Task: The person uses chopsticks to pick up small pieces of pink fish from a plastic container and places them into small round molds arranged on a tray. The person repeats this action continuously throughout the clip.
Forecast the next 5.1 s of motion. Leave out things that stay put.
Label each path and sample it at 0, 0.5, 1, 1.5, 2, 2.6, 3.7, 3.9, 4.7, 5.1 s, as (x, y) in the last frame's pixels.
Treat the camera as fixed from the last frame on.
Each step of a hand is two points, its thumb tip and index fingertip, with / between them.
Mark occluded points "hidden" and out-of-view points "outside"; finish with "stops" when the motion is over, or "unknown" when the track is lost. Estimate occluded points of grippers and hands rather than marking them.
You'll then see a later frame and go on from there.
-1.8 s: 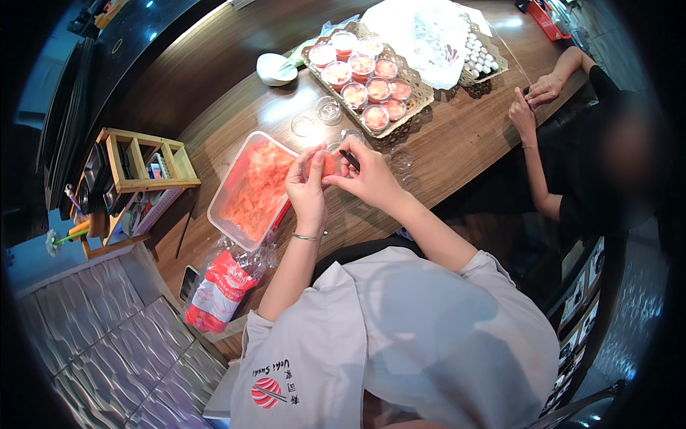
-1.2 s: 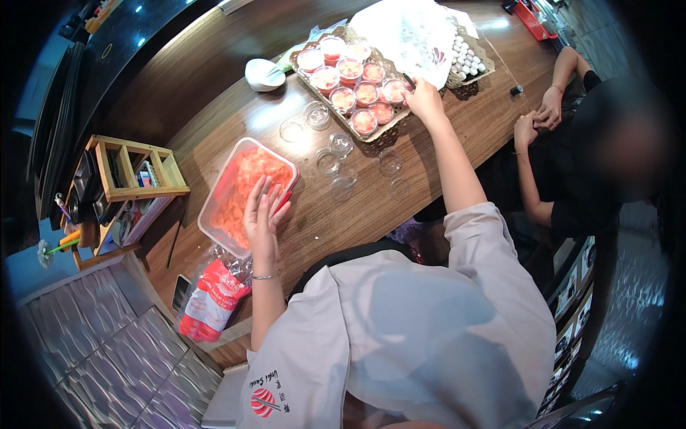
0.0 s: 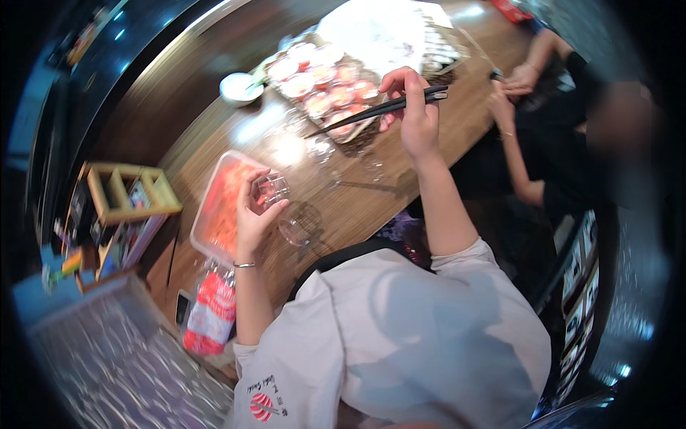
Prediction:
pair of black chopsticks: (377, 110) (263, 188) (259, 189) (249, 212) (242, 203) (230, 214) (261, 164) (271, 151) (273, 155) (265, 193)
small clear lidded cup: (270, 190) (286, 272) (272, 288) (229, 295) (230, 291) (227, 294) (216, 241) (218, 225) (234, 203) (235, 191)
left hand: (287, 202)/(268, 174) (297, 282)/(277, 257) (279, 289)/(263, 265) (225, 291)/(218, 282) (227, 289)/(218, 278) (225, 292)/(216, 283) (226, 256)/(210, 246) (226, 237)/(211, 228) (239, 209)/(223, 197) (244, 208)/(224, 197)
right hand: (405, 78)/(380, 97) (256, 196)/(256, 190) (251, 195)/(252, 189) (241, 213)/(242, 211) (233, 206)/(236, 204) (221, 219)/(222, 216) (264, 136)/(269, 155) (275, 124)/(280, 141) (282, 125)/(284, 145) (262, 192)/(266, 190)

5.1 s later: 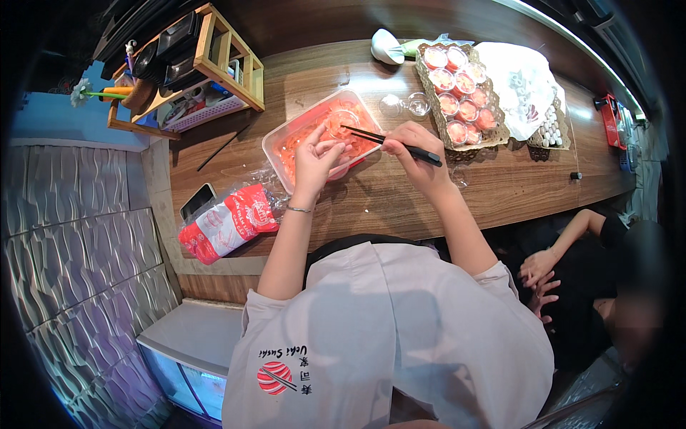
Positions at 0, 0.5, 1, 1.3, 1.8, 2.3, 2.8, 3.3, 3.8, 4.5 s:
pair of black chopsticks: (390, 143) (407, 138) (402, 137) (400, 139) (388, 149) (334, 147) (352, 144) (407, 118) (399, 130) (480, 124)
small clear lidded cup: (342, 124) (342, 134) (349, 144) (344, 147) (316, 160) (269, 191) (266, 187) (305, 150) (330, 144) (330, 153)
left hand: (342, 144)/(323, 124) (340, 152)/(323, 128) (345, 165)/(333, 136) (339, 169)/(326, 140) (315, 181)/(300, 157) (270, 206)/(255, 190) (270, 203)/(253, 187) (307, 169)/(291, 148) (328, 163)/(314, 139) (324, 181)/(313, 148)
right hand: (390, 141)/(391, 142) (417, 125)/(409, 138) (423, 120)/(411, 131) (423, 120)/(413, 134) (411, 126)/(402, 141) (336, 132)/(333, 145) (353, 133)/(352, 141) (428, 100)/(416, 115) (420, 108)/(407, 124) (485, 101)/(457, 122)

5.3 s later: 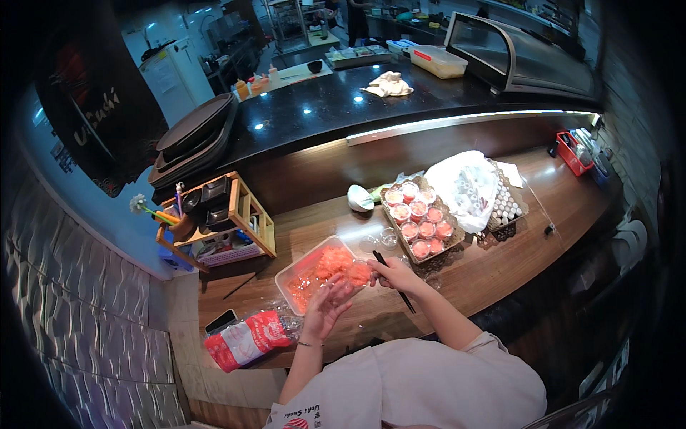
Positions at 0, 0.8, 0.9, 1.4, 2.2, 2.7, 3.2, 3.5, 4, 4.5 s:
pair of black chopsticks: (393, 281) (385, 279) (385, 278) (389, 281) (439, 234) (477, 248) (467, 259) (456, 267) (398, 280) (365, 244)
small clear lidded cup: (358, 273) (355, 273) (355, 272) (360, 272) (425, 239) (441, 244) stops
small clear lidded cup: (433, 283) (433, 283) (433, 283) (433, 283) (433, 283) (433, 283) (433, 283) (433, 283) (390, 286) (303, 321)
left hand: (320, 284)/(335, 274) (345, 263)/(349, 258) (345, 260)/(351, 256) (353, 262)/(357, 258) (362, 290)/(364, 281) (338, 307)/(343, 302) (343, 309)/(348, 304) (334, 308)/(338, 303) (362, 313)/(360, 301) (300, 314)/(298, 312)
right hand: (370, 262)/(371, 277) (360, 270)/(358, 262) (361, 268)/(359, 261) (365, 267)/(367, 264) (429, 237)/(433, 231) (451, 236)/(456, 233) (441, 243)/(444, 239) (443, 266)/(452, 269) (388, 288)/(392, 282) (355, 231)/(346, 240)

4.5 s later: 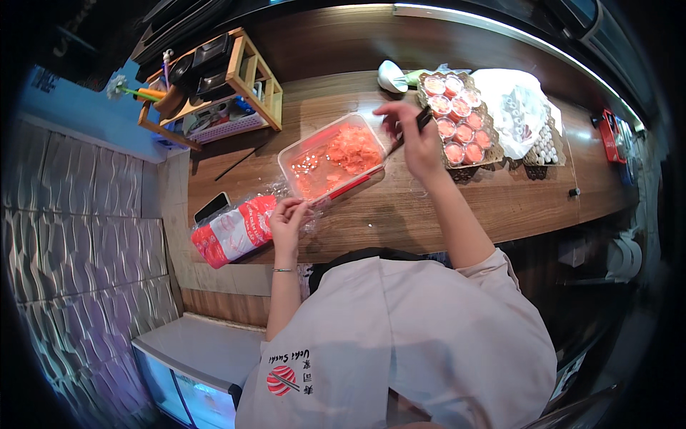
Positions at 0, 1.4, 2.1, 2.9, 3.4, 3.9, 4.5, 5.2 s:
pair of black chopsticks: (406, 132) (353, 185) (369, 164) (362, 139) (380, 128) (395, 137) (399, 139) (375, 175)
small clear lidded cup: (305, 213) (281, 219) (282, 222) (285, 220) (289, 214) (299, 167) (331, 163) (343, 170)
left hand: (303, 205)/(301, 201) (276, 210)/(275, 205) (279, 214)/(276, 210) (286, 214)/(285, 212) (289, 207)/(285, 205) (304, 175)/(300, 179) (331, 166)/(333, 168) (337, 167)/(338, 167)
right hand: (397, 112)/(380, 122) (354, 188)/(353, 183) (366, 156)/(363, 161) (360, 128)/(361, 138) (399, 109)/(392, 125) (414, 121)/(407, 135) (429, 120)/(417, 138) (376, 188)/(380, 180)

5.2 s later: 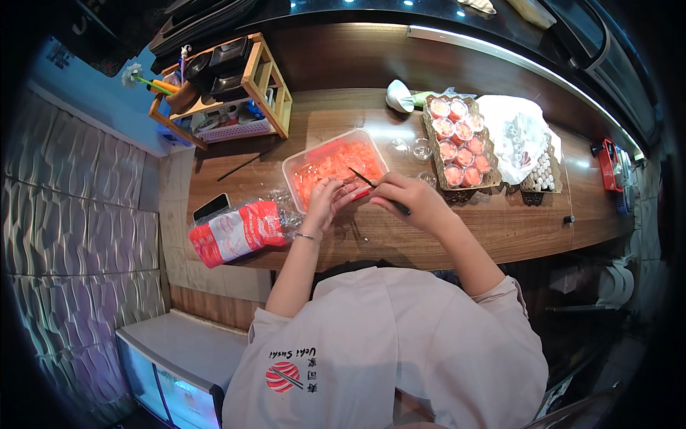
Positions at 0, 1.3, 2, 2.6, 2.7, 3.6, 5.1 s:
pair of black chopsticks: (377, 190) (384, 159) (378, 170) (397, 146) (392, 145) (390, 160) (354, 197)
small clear lidded cup: (345, 183) (317, 188) (295, 199) (325, 182) (335, 179) (335, 179) (314, 188)
left hand: (339, 180)/(341, 180) (312, 199)/(313, 199) (289, 209)/(290, 210) (322, 181)/(321, 183) (331, 179)/(331, 181) (331, 182)/(333, 182) (313, 187)/(315, 188)
right hand: (377, 202)/(381, 195) (408, 141)/(400, 155) (378, 162)/(379, 167) (412, 121)/(407, 140) (405, 118)/(402, 137) (414, 139)/(407, 155) (363, 215)/(364, 210)

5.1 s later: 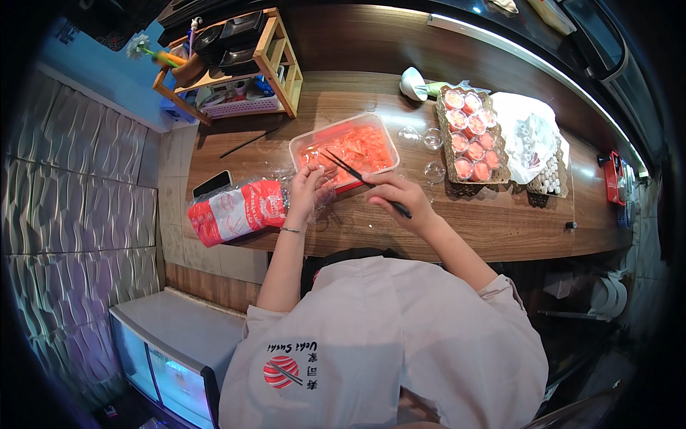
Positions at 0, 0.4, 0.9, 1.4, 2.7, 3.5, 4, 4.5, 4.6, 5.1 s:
pair of black chopsticks: (364, 181) (384, 166) (388, 149) (387, 149) (413, 147) (408, 146) (397, 167) (390, 187) (394, 187) (406, 172)
small clear lidded cup: (320, 169) (318, 166) (307, 171) (312, 168) (316, 168) (326, 168) (342, 172) (349, 168) stops
left hand: (320, 168)/(321, 170) (311, 173)/(312, 173) (300, 181)/(301, 181) (305, 178)/(306, 177) (309, 179)/(311, 179) (323, 176)/(324, 176) (335, 178)/(336, 177) (338, 182)/(341, 180) stops
right hand: (373, 201)/(374, 195) (397, 163)/(389, 169) (399, 138)/(394, 149) (393, 139)/(390, 149) (421, 139)/(417, 147) (437, 137)/(424, 149) (428, 153)/(417, 167) (400, 195)/(400, 192) (405, 196)/(404, 193) (442, 165)/(428, 176)

